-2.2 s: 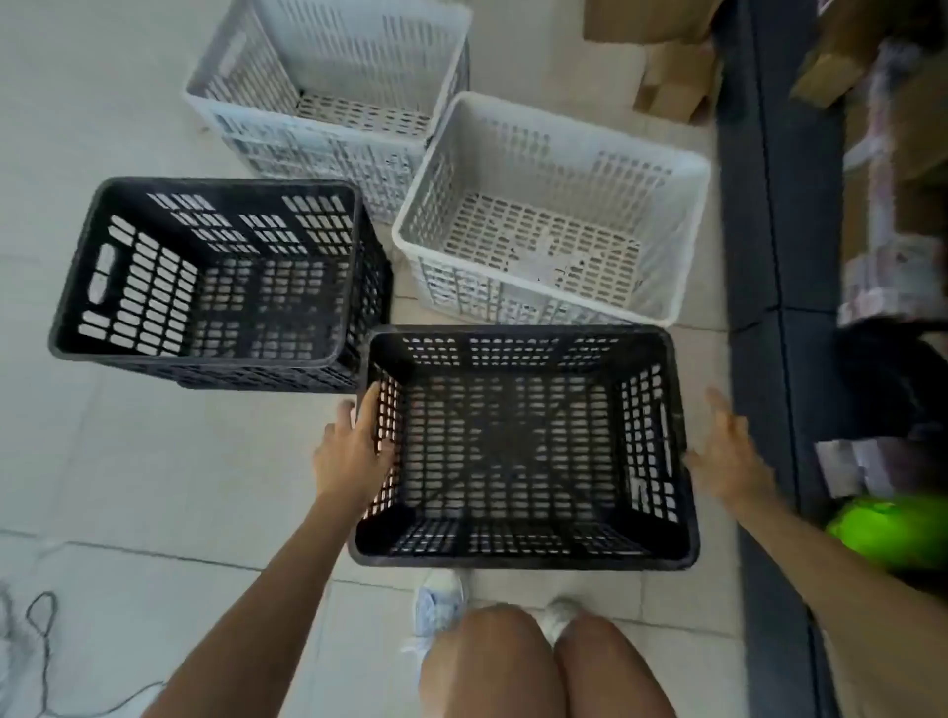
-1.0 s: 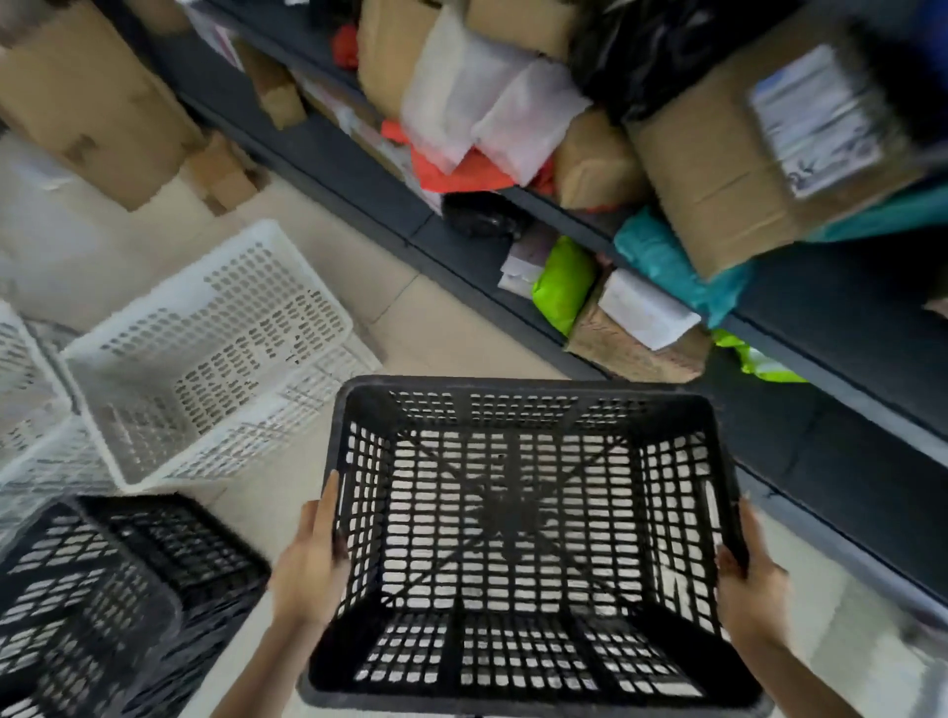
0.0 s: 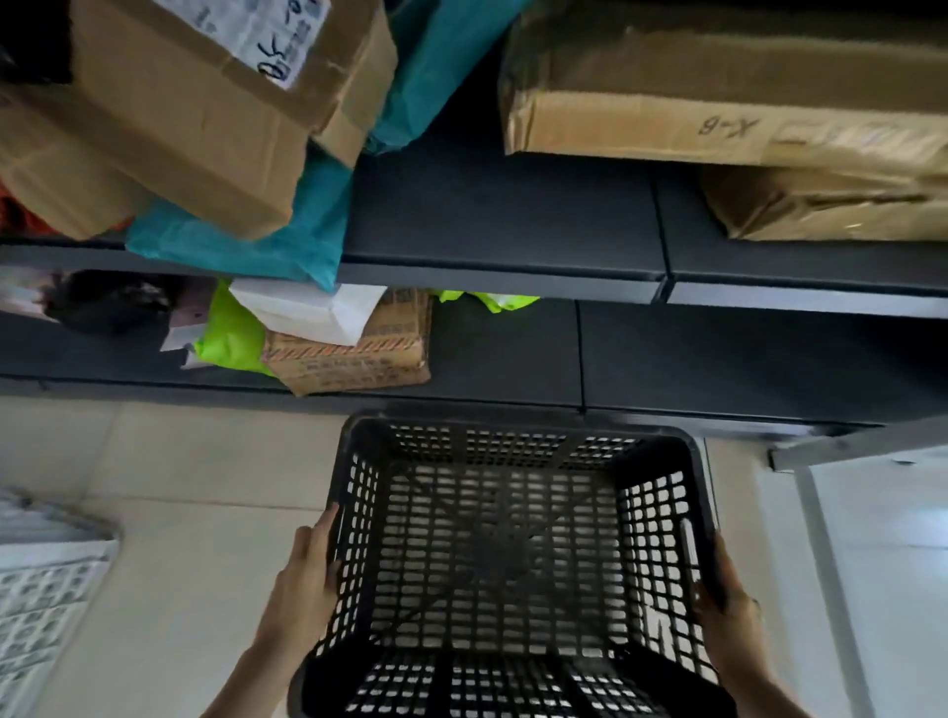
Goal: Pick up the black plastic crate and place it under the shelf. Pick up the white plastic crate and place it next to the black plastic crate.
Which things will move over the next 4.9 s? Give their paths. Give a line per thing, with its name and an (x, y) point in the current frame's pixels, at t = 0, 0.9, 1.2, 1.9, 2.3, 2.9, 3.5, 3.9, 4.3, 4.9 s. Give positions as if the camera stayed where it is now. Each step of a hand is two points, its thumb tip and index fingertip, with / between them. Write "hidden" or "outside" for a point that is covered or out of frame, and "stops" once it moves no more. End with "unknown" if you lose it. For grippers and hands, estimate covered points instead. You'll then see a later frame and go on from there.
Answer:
black plastic crate with fine slots: (511, 577) (470, 502) stops

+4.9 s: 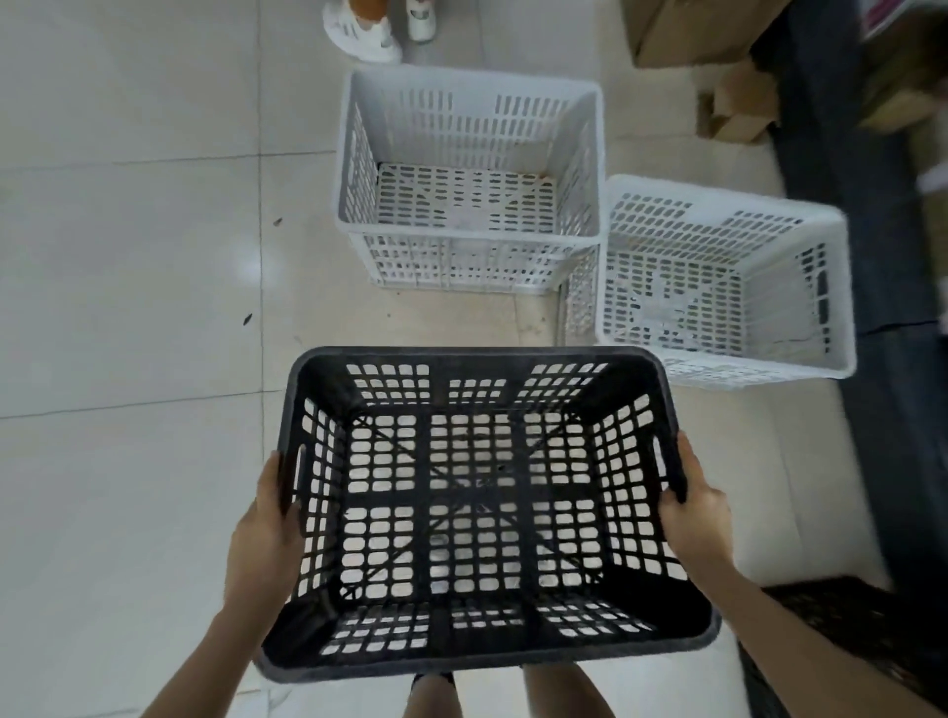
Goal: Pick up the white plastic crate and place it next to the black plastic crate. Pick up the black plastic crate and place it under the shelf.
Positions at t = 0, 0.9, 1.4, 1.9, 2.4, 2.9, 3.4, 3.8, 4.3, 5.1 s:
black plastic crate with wide slots: (481, 506) outside outside outside outside outside outside outside outside hidden
left hand: (292, 507)/(275, 453) outside outside outside outside outside outside outside outside unknown
right hand: (674, 495)/(682, 432) outside outside outside outside outside outside outside outside unknown

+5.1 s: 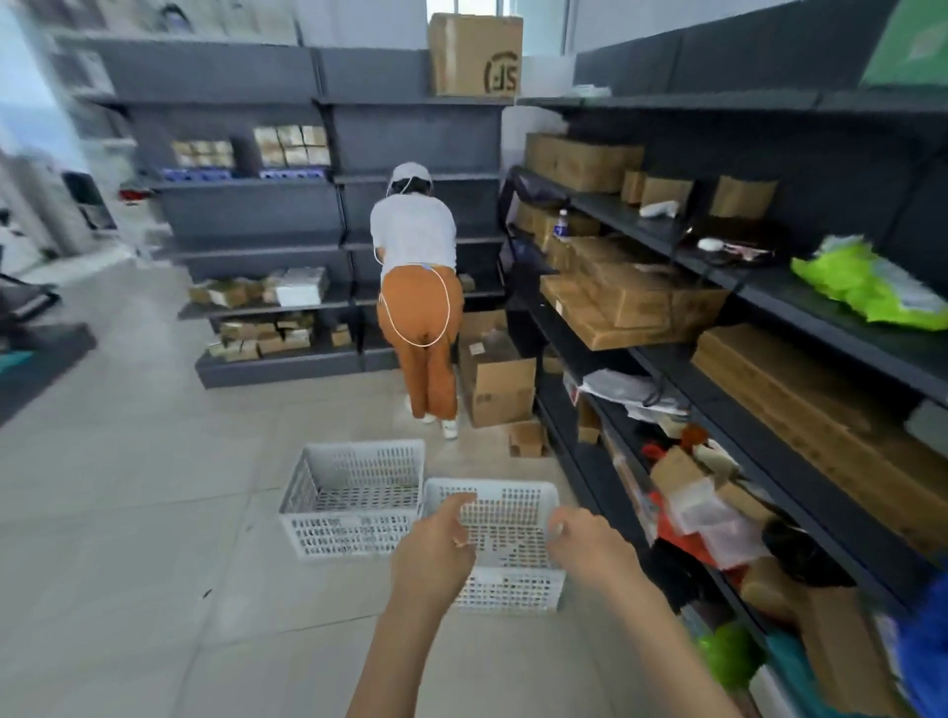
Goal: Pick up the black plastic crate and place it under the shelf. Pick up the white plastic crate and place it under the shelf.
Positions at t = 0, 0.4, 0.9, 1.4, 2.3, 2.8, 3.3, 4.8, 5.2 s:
white plastic crate with star-ribbed base: (499, 543) (499, 543) (499, 543) (499, 543) (499, 562) (501, 573) (511, 553) outside outside
left hand: (467, 540)/(474, 490) (434, 534)/(441, 493) (452, 442)/(454, 410) (449, 473)/(446, 456) (420, 528)/(420, 503) (418, 529)/(419, 504) (426, 499)/(422, 472) (503, 558)/(525, 500) (658, 660)/(694, 603)
right hand: (559, 535)/(548, 527) (518, 496)/(520, 470) unknown

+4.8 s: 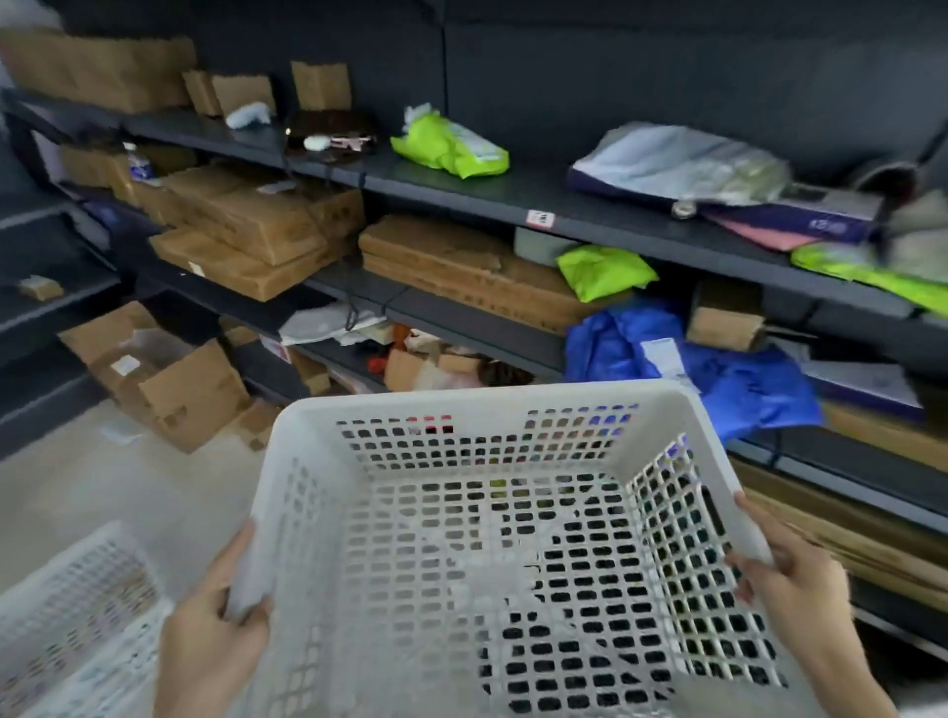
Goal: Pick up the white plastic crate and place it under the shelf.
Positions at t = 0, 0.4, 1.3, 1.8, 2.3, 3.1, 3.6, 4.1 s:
white plastic crate with star-ribbed base: (511, 563) (662, 579) (675, 591) (661, 594) (670, 584) (665, 574) (674, 580) (684, 577)
left hand: (271, 601)/(257, 522) (459, 548)/(459, 482) (528, 515)/(533, 474) (510, 525)/(518, 481) (524, 505)/(536, 460) (523, 498)/(534, 457) (535, 509)/(537, 468) (551, 517)/(548, 478)
right hand: (747, 567)/(737, 494) (915, 655)/(935, 584) (887, 711)/(898, 644) outside/(884, 642) outside/(896, 655) (868, 701)/(882, 639) (882, 700)/(893, 636) (892, 695)/(907, 629)

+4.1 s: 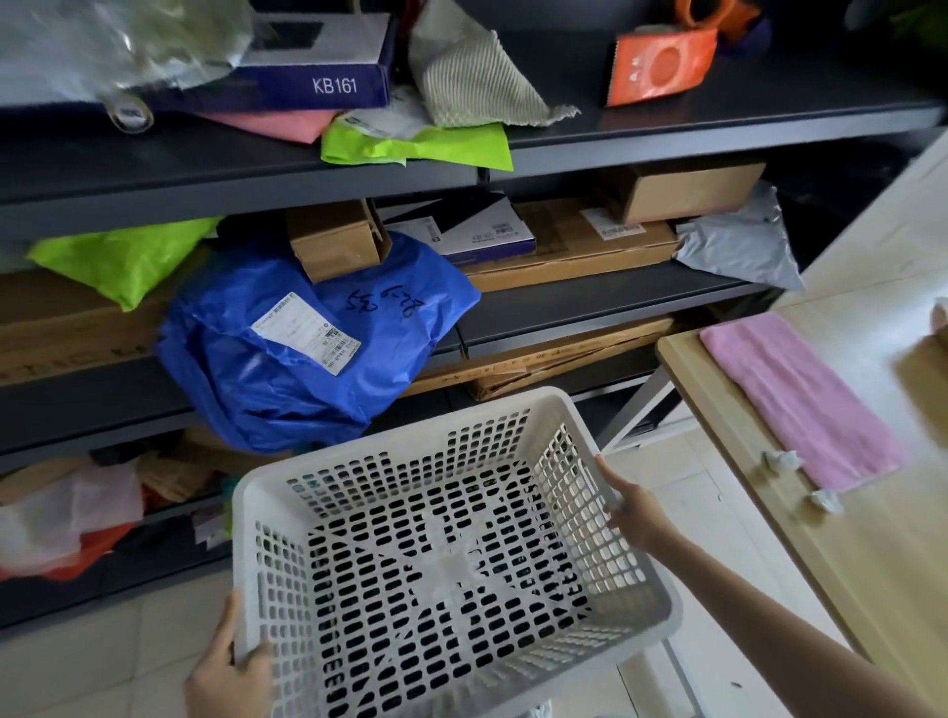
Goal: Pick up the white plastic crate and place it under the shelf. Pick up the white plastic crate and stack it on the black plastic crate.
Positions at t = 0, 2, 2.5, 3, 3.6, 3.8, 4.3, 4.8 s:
white plastic crate with star-ribbed base: (444, 563) outside stops
right hand: (610, 506)/(598, 448) outside unknown

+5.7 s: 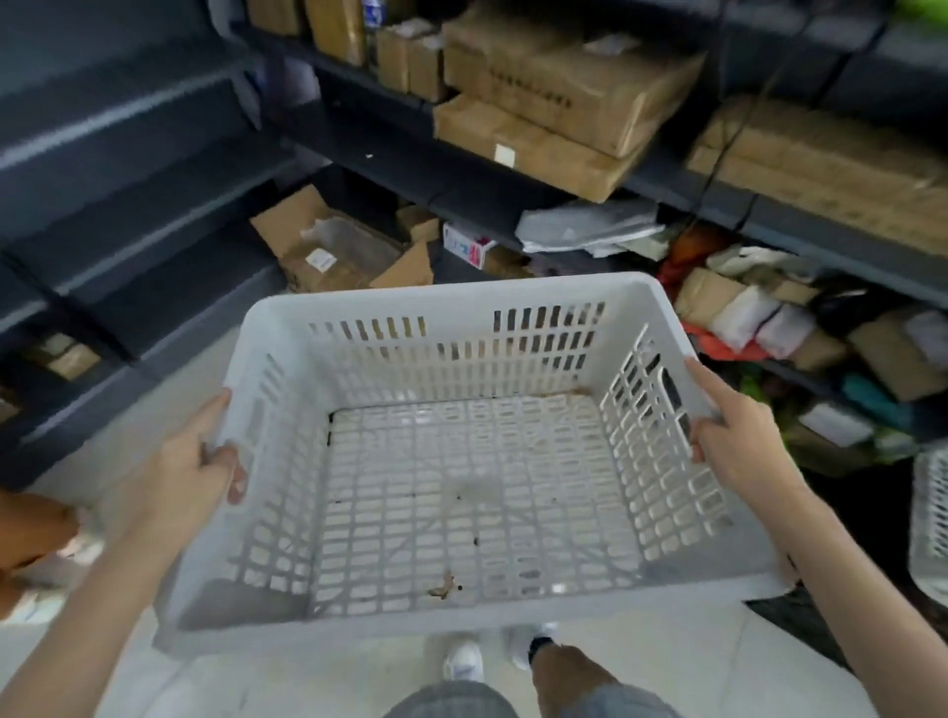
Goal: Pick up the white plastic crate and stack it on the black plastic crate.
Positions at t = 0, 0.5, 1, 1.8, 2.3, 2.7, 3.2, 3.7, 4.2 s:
white plastic crate with stained base: (467, 466) (889, 512) outside outside outside outside outside outside outside
left hand: (230, 445)/(221, 391) (649, 375)/(665, 304) outside outside outside outside outside outside outside
right hand: (712, 428)/(688, 357) outside outside outside outside outside outside outside outside

